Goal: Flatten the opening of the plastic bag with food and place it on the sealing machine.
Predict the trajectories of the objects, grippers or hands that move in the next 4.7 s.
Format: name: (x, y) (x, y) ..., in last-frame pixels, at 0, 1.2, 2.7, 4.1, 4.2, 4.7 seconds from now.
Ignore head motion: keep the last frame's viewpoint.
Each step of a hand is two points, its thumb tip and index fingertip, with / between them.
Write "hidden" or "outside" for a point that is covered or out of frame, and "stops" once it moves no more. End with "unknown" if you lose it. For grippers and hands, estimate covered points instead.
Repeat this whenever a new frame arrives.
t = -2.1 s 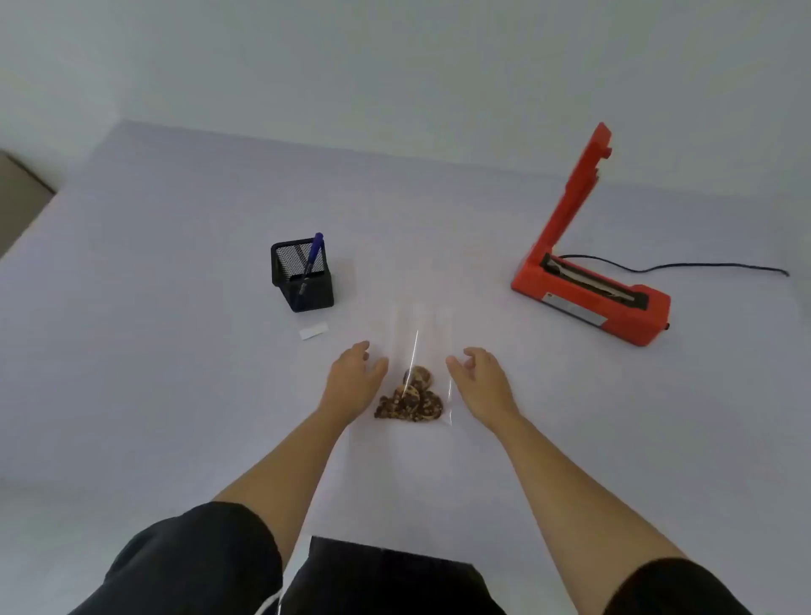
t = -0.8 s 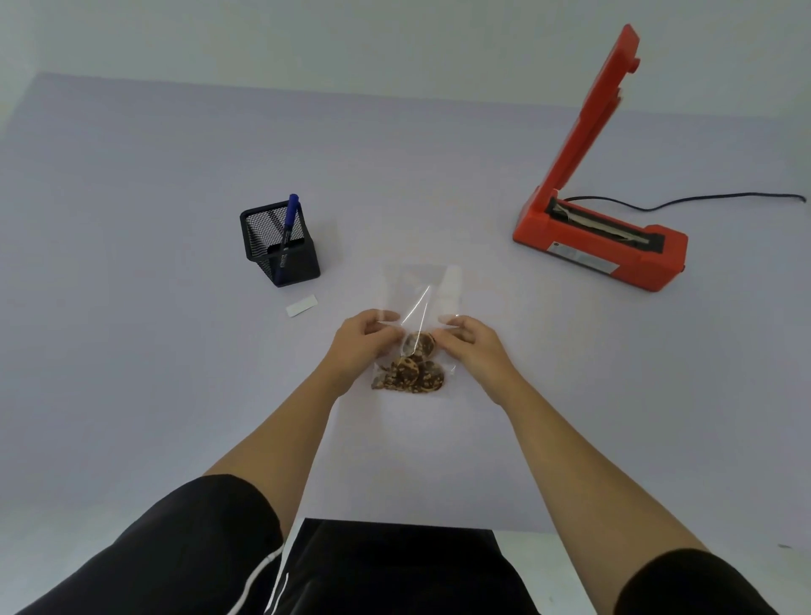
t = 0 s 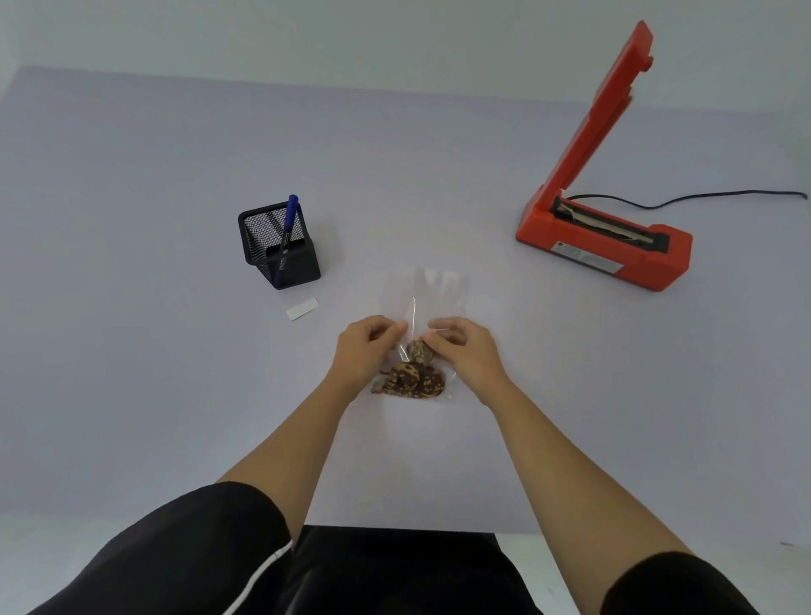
clear plastic bag of food: (419, 342) (417, 340) (406, 358) stops
left hand: (401, 324)/(403, 338) (407, 339)/(401, 330) (386, 345)/(353, 301) (383, 345)/(390, 325) (385, 346)/(392, 316) (381, 350)/(394, 345)
right hand: (425, 334)/(428, 328) (425, 334)/(425, 329) (422, 346)/(436, 328) (431, 347)/(429, 326) (429, 347)/(431, 319) (429, 348)/(411, 340)

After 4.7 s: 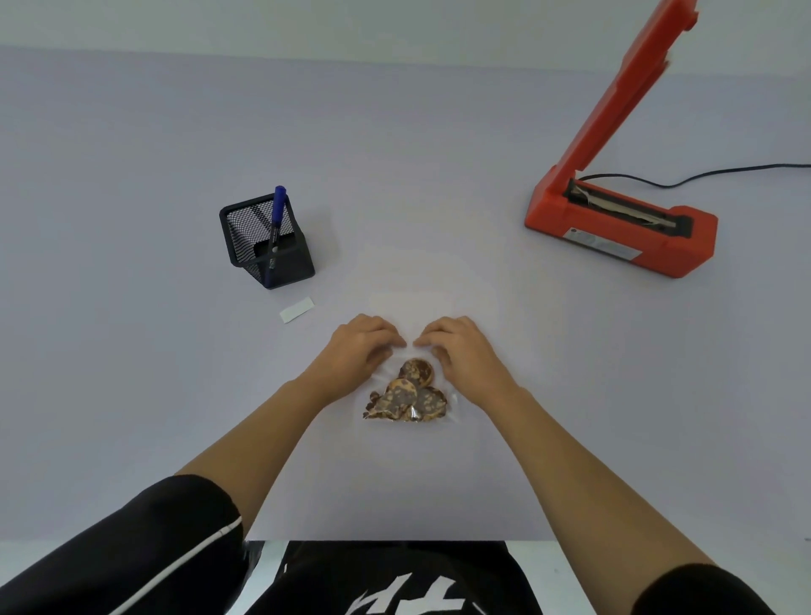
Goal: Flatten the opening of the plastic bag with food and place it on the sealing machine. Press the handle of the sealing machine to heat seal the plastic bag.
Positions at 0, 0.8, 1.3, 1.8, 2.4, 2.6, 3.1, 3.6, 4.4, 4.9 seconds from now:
clear plastic bag of food: (411, 363) (410, 363) (410, 362) (411, 363) (411, 365) (410, 363) (431, 332) (561, 287) (612, 271) (607, 269)
left hand: (385, 352)/(398, 345) (386, 352)/(399, 356) (393, 345)/(404, 301) (393, 344)/(386, 295) (385, 348)/(376, 293) (389, 342)/(383, 287) (425, 308)/(412, 254) (541, 276)/(540, 268) (593, 248)/(594, 262) (589, 243)/(590, 261)
right hand: (436, 348)/(417, 340) (433, 351)/(418, 348) (432, 341)/(422, 307) (437, 346)/(439, 296) (439, 348)/(440, 297) (437, 348)/(442, 296) (470, 314)/(478, 279) (604, 270)/(622, 245) (664, 252)/(688, 262) (797, 144)/(802, 127)

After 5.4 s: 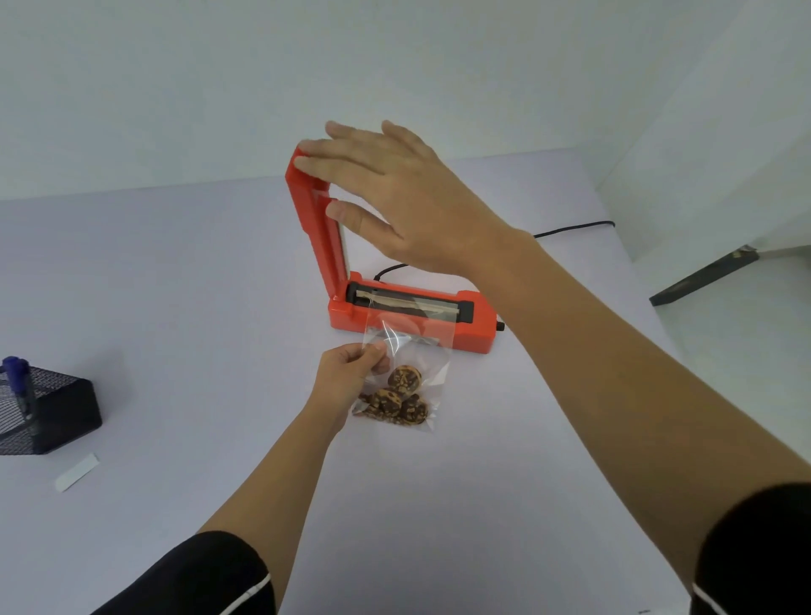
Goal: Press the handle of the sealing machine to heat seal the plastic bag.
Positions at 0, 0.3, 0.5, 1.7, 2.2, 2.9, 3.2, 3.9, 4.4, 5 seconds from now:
clear plastic bag of food: (403, 366) (405, 366) (406, 367) (405, 370) (406, 369) (406, 370) (406, 369) (401, 379) stops
right hand: (335, 200)/(304, 154) (367, 208)/(358, 174) (426, 225)/(437, 221) (468, 306)/(477, 270) (469, 305)/(476, 270) (468, 305)/(476, 271) (467, 306)/(475, 272) (467, 322)/(469, 294) (462, 317)/(467, 274) (311, 225)/(329, 136)

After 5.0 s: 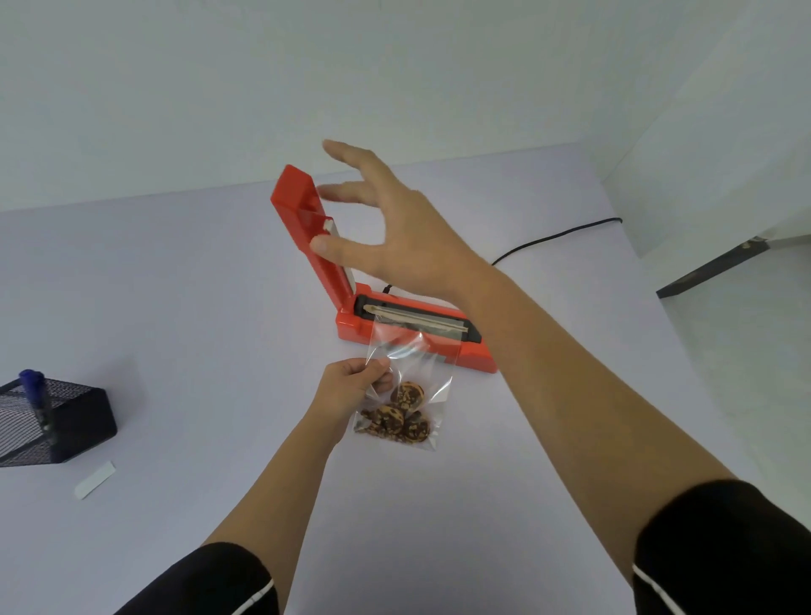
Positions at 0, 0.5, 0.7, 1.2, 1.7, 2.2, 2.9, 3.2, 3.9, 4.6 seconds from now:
clear plastic bag of food: (408, 384) (399, 378) (399, 376) (404, 374) (405, 375) (411, 384) (402, 381) (402, 384) (397, 373) (401, 373)
left hand: (385, 360)/(392, 376) (379, 325)/(382, 353) (376, 322)/(375, 335) (379, 321)/(381, 329) (376, 332)/(383, 337) (379, 324)/(360, 322) (445, 366)/(422, 321) (441, 363)/(432, 329) (428, 365)/(432, 336) (435, 347)/(432, 338)
right hand: (314, 239)/(330, 148) (482, 368)/(488, 305) (465, 364)/(490, 302) stops

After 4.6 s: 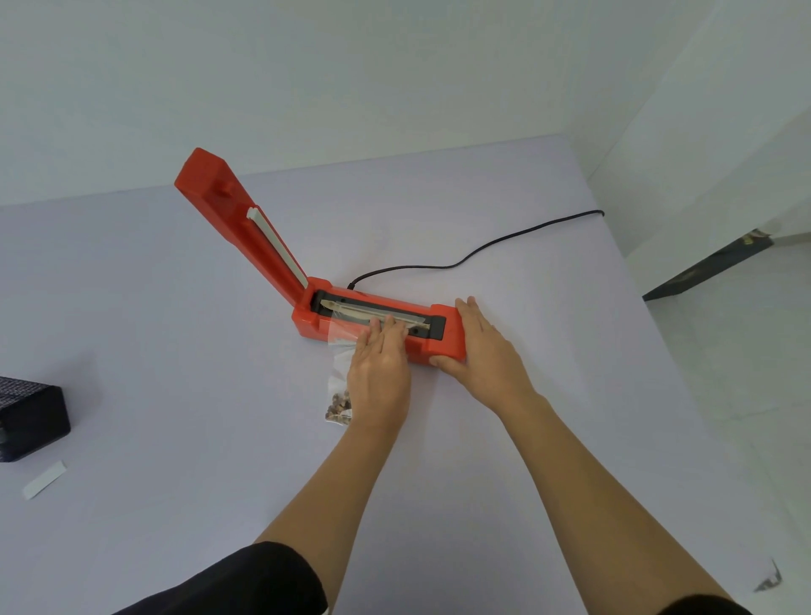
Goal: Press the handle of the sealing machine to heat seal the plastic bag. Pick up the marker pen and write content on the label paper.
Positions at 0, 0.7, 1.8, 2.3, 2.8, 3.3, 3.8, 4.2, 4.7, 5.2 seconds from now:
clear plastic bag of food: (362, 372) (361, 370) (368, 371) (345, 359) (315, 358) (277, 373) (201, 454) (164, 534) (186, 514) (166, 520)
left hand: (397, 345)/(396, 336) (392, 331)/(391, 318) (382, 325)/(377, 316) (327, 310)/(330, 299) (295, 310)/(295, 299) (252, 338)/(264, 330) (172, 402)/(188, 397) (142, 481)/(153, 480) (153, 459)/(161, 462) outside
right hand: (428, 356)/(459, 297) (428, 357)/(457, 298) (427, 357)/(457, 297) (427, 356)/(458, 298) (428, 357)/(459, 297) (398, 358)/(424, 289) (269, 389)/(275, 385) (213, 468)/(223, 469) (235, 442)/(245, 441) (65, 384)/(67, 373)

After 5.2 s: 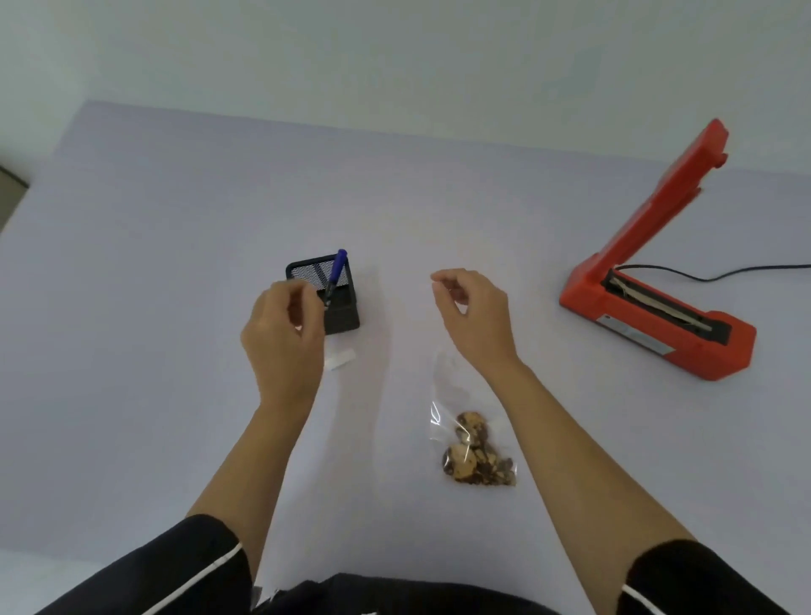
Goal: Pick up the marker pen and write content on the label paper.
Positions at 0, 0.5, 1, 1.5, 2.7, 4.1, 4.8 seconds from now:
blue marker pen: (333, 278) (327, 278) (347, 231) (399, 231) (404, 334) (370, 345) (372, 353)
small blue marker cap: hidden hidden (317, 278) hidden (259, 350) stops
left hand: (302, 290)/(309, 286) (284, 289)/(299, 308) (271, 251)/(281, 280) (350, 281)/(357, 286) (277, 368)/(268, 351) (322, 362)/(323, 361) (318, 367)/(321, 354)
right hand: (439, 285)/(433, 277) (333, 254)/(331, 243) (372, 185)/(365, 165) (384, 192)/(373, 224) (368, 303)/(366, 325) (332, 328)/(339, 350) (335, 333)/(339, 354)

